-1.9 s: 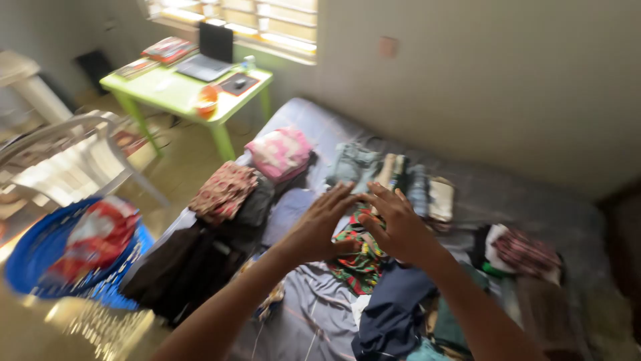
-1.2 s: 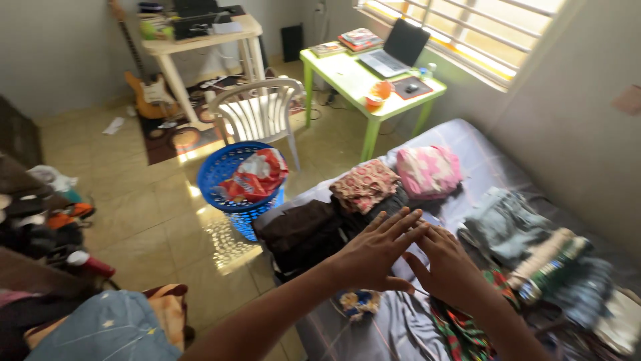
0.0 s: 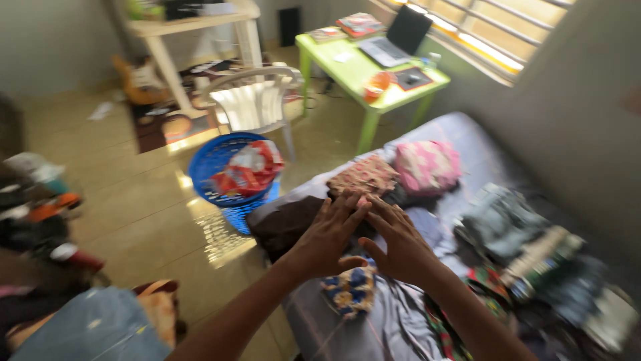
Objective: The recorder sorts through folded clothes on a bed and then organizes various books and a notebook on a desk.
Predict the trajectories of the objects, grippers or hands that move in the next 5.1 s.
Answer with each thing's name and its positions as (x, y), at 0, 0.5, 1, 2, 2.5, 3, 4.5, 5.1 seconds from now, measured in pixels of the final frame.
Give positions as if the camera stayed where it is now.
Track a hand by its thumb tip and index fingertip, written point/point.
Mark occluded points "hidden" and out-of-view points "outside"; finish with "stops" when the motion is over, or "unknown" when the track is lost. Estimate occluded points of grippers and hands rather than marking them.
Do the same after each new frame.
green, red and yellow patterned garment: (466, 311) (466, 311) (466, 311) (466, 311) (477, 277) (636, 242) outside outside
left hand: (366, 265)/(364, 201) (481, 311)/(513, 254) (558, 358)/(601, 312) (429, 285)/(423, 278) (369, 314)/(364, 300) (465, 265)/(475, 262) (544, 197)/(559, 197) outside
right hand: (363, 243)/(363, 206) (494, 288)/(508, 261) outside/(634, 350) (476, 344)/(479, 343) (414, 315)/(417, 309) (605, 320)/(611, 312) outside outside

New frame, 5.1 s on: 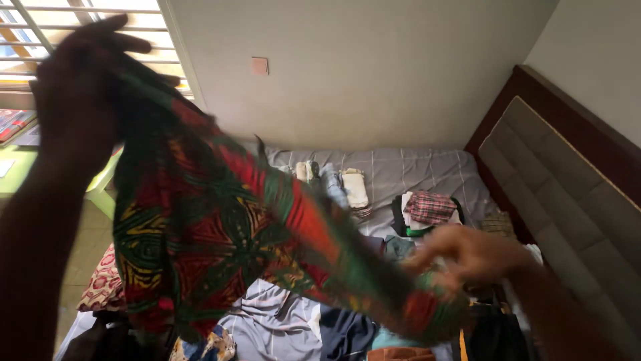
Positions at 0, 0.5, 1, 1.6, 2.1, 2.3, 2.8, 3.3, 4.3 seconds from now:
green, red and yellow patterned garment: (240, 226) (271, 227) (249, 233) (281, 224) (284, 255) (301, 226) (327, 221) (333, 213) (324, 231)
left hand: (99, 42)/(121, 20) (178, 95)/(200, 86) (214, 116)/(222, 104) (221, 110)/(238, 103) (205, 138)/(219, 130) (160, 141)/(175, 131) (199, 163)/(203, 152) (202, 163)/(206, 155) (191, 215)/(196, 208)
right hand: (435, 280)/(407, 266) (359, 211)/(349, 211) (334, 225)/(329, 221) (325, 244)/(319, 220) (349, 254)/(344, 250) (386, 168)/(383, 167) (423, 150)/(418, 144) (454, 156)/(449, 144) (465, 165)/(461, 156)

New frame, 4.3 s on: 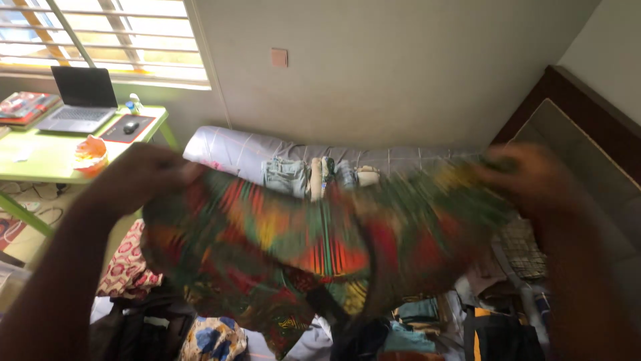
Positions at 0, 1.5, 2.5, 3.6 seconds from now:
green, red and yellow patterned garment: (325, 241) (322, 243) (336, 321) (340, 296)
left hand: (189, 213)/(196, 205) (307, 175)/(301, 155) (263, 269)/(295, 269) (308, 305)/(272, 262)
right hand: (487, 183)/(483, 171) (350, 223)/(342, 198) (350, 320)/(337, 295) (361, 266)/(355, 264)

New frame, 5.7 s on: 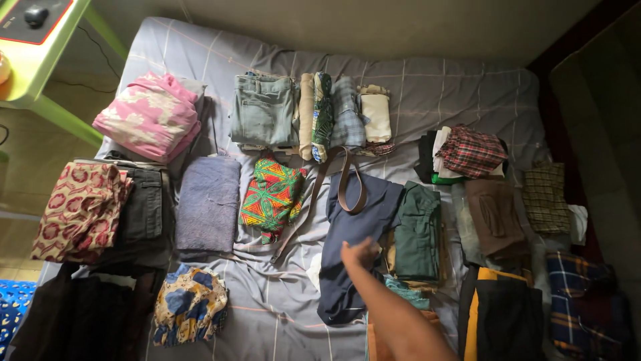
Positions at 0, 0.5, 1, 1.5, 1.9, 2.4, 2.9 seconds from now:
navy blue garment: (353, 236) (272, 298) (273, 347) (326, 335) (353, 265) outside outside
right hand: (341, 241)/(366, 238) (282, 277)/(287, 282) (346, 302)/(319, 306) (365, 259)/(367, 228) (508, 188)/(471, 170) (398, 290)/(366, 263) (417, 337)/(414, 304)

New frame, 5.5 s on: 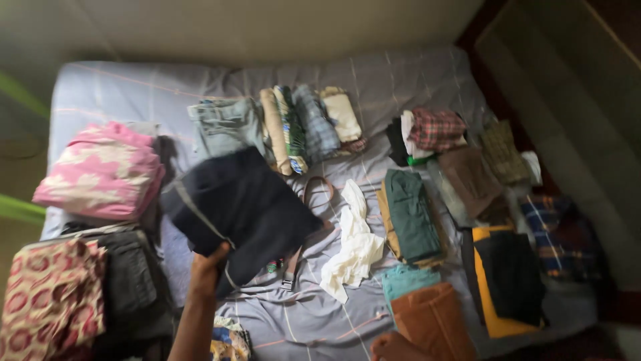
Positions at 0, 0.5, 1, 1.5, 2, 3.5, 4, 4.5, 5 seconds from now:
white cloth: (353, 244) (354, 245) (319, 358) (350, 284) (339, 360) (378, 328) (349, 310) (377, 314) (402, 324)
right hand: (371, 345)/(371, 348) (361, 265)/(368, 241) (340, 353)/(339, 348) (399, 229)/(387, 227) (357, 253)/(355, 235) (481, 247)/(449, 234) (498, 180)/(476, 176) (547, 176)/(516, 173) (538, 153)/(529, 147)

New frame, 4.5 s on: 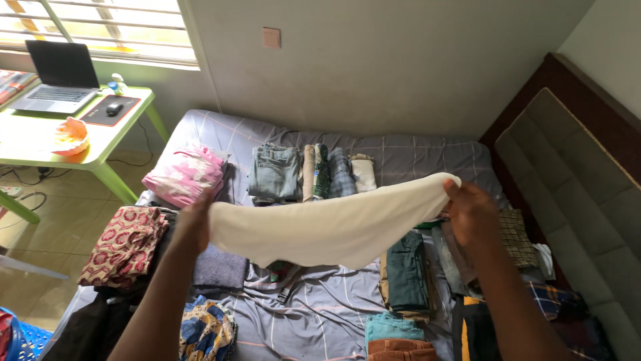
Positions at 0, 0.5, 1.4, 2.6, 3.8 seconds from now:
white cloth: (330, 229) (339, 231) (316, 248) (376, 241) (339, 250)
left hand: (208, 194)/(213, 200) (232, 218)/(231, 205) (318, 214)/(320, 202) (320, 245)/(321, 242) (285, 286)/(282, 287)
right hand: (451, 182)/(441, 183) (462, 178)/(462, 176) (344, 214)/(329, 201) (344, 227)/(350, 207) (337, 257)/(338, 243)

